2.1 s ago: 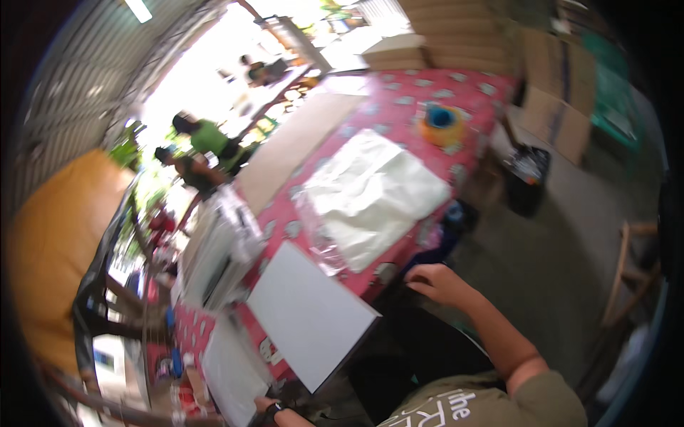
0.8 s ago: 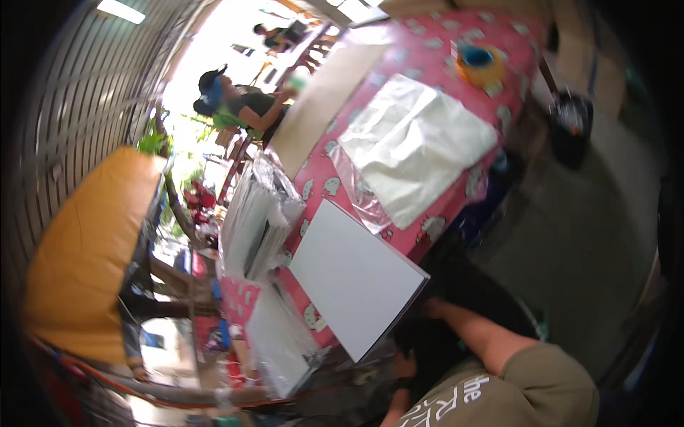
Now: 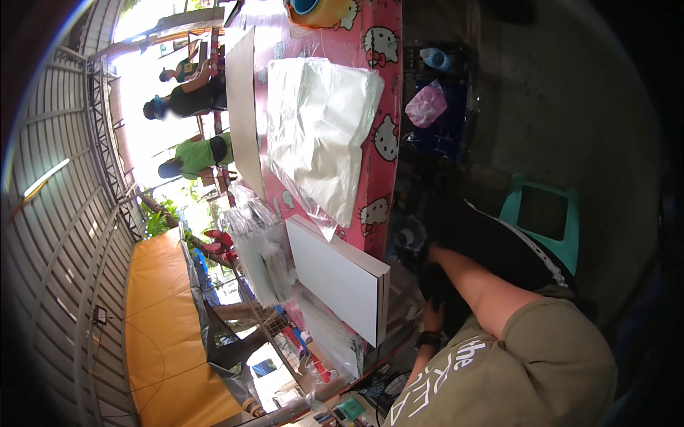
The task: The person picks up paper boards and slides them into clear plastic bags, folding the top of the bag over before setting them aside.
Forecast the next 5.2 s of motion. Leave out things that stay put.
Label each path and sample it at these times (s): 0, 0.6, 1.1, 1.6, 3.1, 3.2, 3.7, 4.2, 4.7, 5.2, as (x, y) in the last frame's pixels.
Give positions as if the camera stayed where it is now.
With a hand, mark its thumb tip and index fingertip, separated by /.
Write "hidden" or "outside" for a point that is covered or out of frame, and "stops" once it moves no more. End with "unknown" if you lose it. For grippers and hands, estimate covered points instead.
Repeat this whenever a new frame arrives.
clear plastic bag: hidden hidden (311, 152) (307, 146) (401, 338) (404, 344) (406, 338) (384, 341) (372, 339) (387, 342)
left hand: (443, 303)/(433, 295) (448, 290)/(443, 280) (451, 280)/(448, 275) (451, 278)/(447, 273) (370, 342)/(378, 339) (369, 342)/(379, 339) (372, 341)/(384, 339) (344, 335)/(354, 329) (335, 334)/(346, 328) (359, 354)/(363, 346)
right hand: (416, 260)/(418, 256) (422, 255)/(423, 247) (344, 196)/(343, 186) (327, 155)/(334, 155) (377, 332)/(379, 325) (377, 333)/(379, 326) (378, 328)/(385, 321) (348, 322)/(353, 316) (335, 316)/(346, 313) (367, 320)/(375, 317)

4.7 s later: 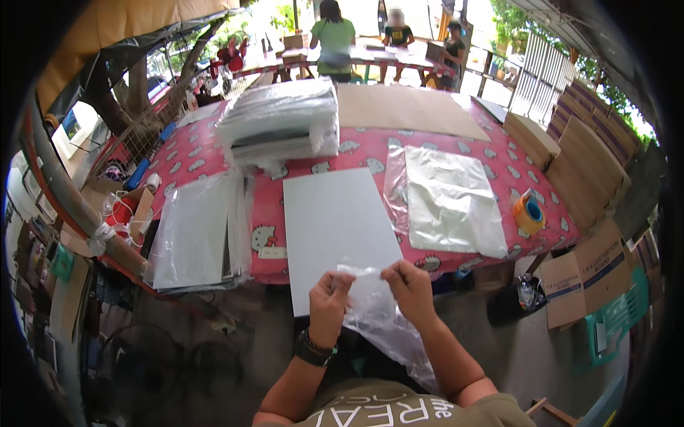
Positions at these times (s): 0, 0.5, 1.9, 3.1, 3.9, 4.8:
white and black paper board: (340, 230) (340, 230) (340, 230) (340, 230) (352, 263) (348, 278)
clear plastic bag: (383, 318) (380, 333) (364, 319) (338, 335) (361, 330) (346, 343)
left hand: (348, 274)/(353, 282) (330, 313)/(336, 311) (295, 312)/(306, 308) (272, 340)/(264, 330) (292, 341)/(290, 333) (282, 349)/(279, 334)
right hand: (386, 271)/(387, 279) (384, 302)/(377, 306) (436, 309)/(408, 296) (416, 328)/(412, 328) (421, 312)/(423, 304) (413, 332)/(407, 324)

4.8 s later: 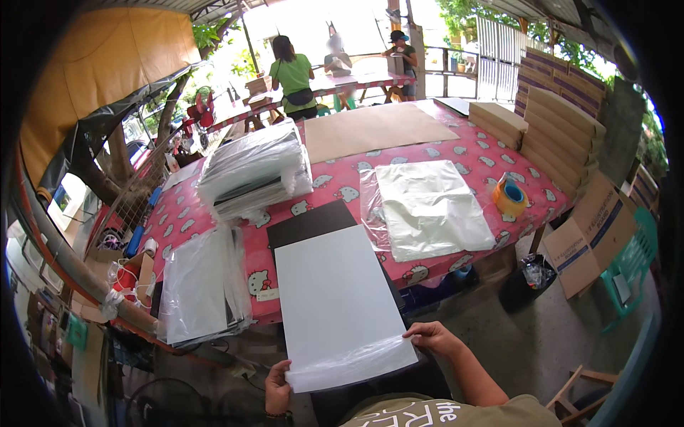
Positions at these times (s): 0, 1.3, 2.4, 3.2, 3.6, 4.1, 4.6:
white and black paper board: (340, 304) (314, 231) (349, 326) (350, 337) (342, 337) (343, 324) (329, 316)
clear plastic bag: (351, 364) (281, 177) (330, 287) (334, 306) (327, 312) (341, 322) (326, 317)
left hand: (293, 381)/(287, 367) (210, 231)/(222, 220) (282, 337)/(273, 330) (288, 379)/(285, 386) (279, 380)/(276, 391) (296, 419)/(301, 417) (273, 398)/(259, 385)
right hand: (413, 341)/(406, 335) (367, 202)/(375, 202) (398, 291)/(395, 284) (415, 334)/(427, 328) (403, 330)/(391, 316) (438, 387)/(430, 385) (399, 362)/(391, 354)

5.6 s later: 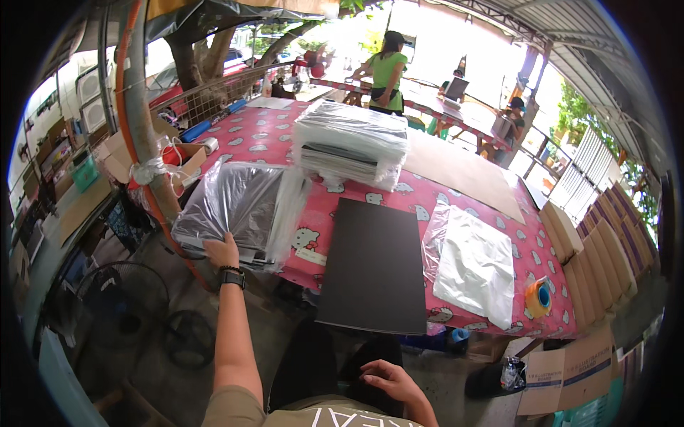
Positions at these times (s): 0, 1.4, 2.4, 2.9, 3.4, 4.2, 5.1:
clear plastic bag: hidden (479, 269) (443, 399) (465, 381) (460, 377) (432, 373) (398, 393)
left hand: (228, 234)/(205, 240) (256, 295)/(243, 278) (434, 356)/(432, 355) (429, 352)/(431, 351) (410, 348)/(418, 341) (386, 331)/(392, 337) (347, 333)/(364, 334)
right hand: (367, 376)/(363, 369) (499, 284)/(497, 283) (425, 369)/(430, 364) (439, 363)/(435, 364) (429, 360)/(428, 360) (418, 373)/(412, 368) (389, 381)/(386, 381)

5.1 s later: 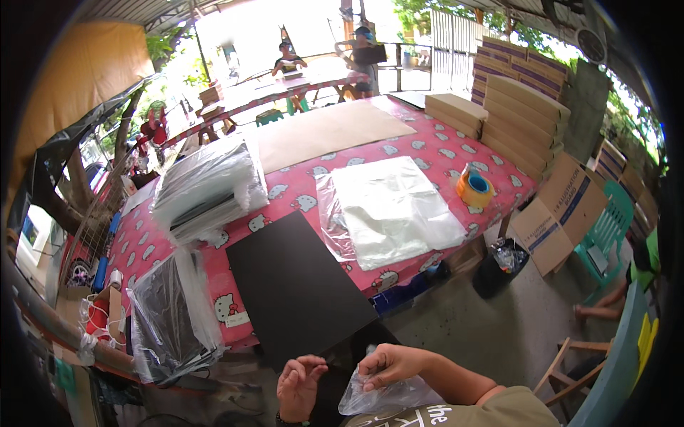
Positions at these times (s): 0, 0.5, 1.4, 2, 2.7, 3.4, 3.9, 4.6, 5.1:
white and black paper board: (296, 286) (296, 286) (296, 286) (296, 286) (296, 286) (301, 283) (300, 285) (301, 284) (310, 311)
clear plastic bag: (385, 393) (379, 383) (381, 344) (371, 349) (341, 369) (331, 353) (329, 352) (329, 352) (348, 383)
left hand: (293, 379)/(311, 367) (319, 373)/(336, 369) (310, 383)/(341, 366) (285, 370)/(314, 348) (274, 386)/(264, 376) (275, 372)/(271, 362) (277, 377)/(270, 361) (275, 378)/(272, 361) (291, 401)/(288, 396)
right hand: (365, 389)/(365, 389) (363, 371)/(364, 369) (434, 277)/(416, 285) (430, 295)/(416, 309) (402, 321)/(398, 312) (378, 323)/(378, 303) (376, 324)/(378, 304) (377, 326)/(383, 304) (398, 353)/(397, 348)

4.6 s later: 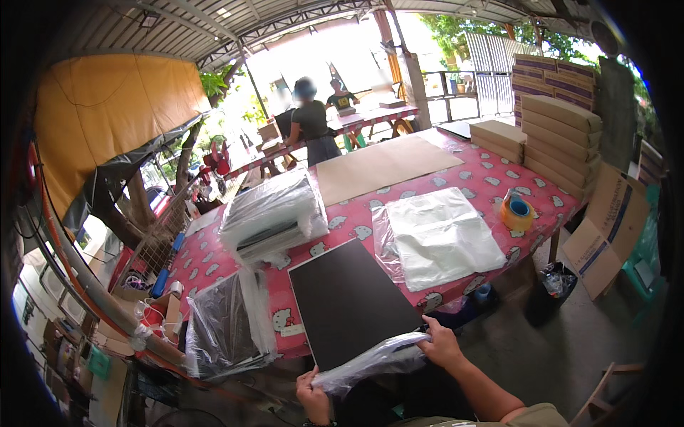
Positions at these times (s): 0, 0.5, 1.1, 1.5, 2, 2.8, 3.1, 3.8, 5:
white and black paper board: (353, 303) (359, 328) (363, 364) (329, 311) (342, 308) (382, 351) (373, 353) (366, 350) (325, 338)
clear plastic bag: (371, 363) (386, 395) (363, 361) (295, 301) (322, 271) (369, 328) (365, 329) (360, 328) (339, 338)
left hand: (317, 384)/(318, 368) (328, 407)/(327, 403) (240, 376)/(238, 359) (256, 330)/(253, 325) (266, 325)/(266, 330) (331, 393)/(324, 387) (319, 390)/(312, 397) (327, 378)/(326, 367) (302, 417)/(317, 395)
right hand: (418, 341)/(425, 322) (436, 369)/(436, 364) (479, 308)/(457, 279) (388, 288)/(389, 281) (408, 290)/(419, 298) (424, 367)/(425, 354) (437, 358)/(441, 350) (426, 345)/(434, 342) (413, 374)/(406, 369)

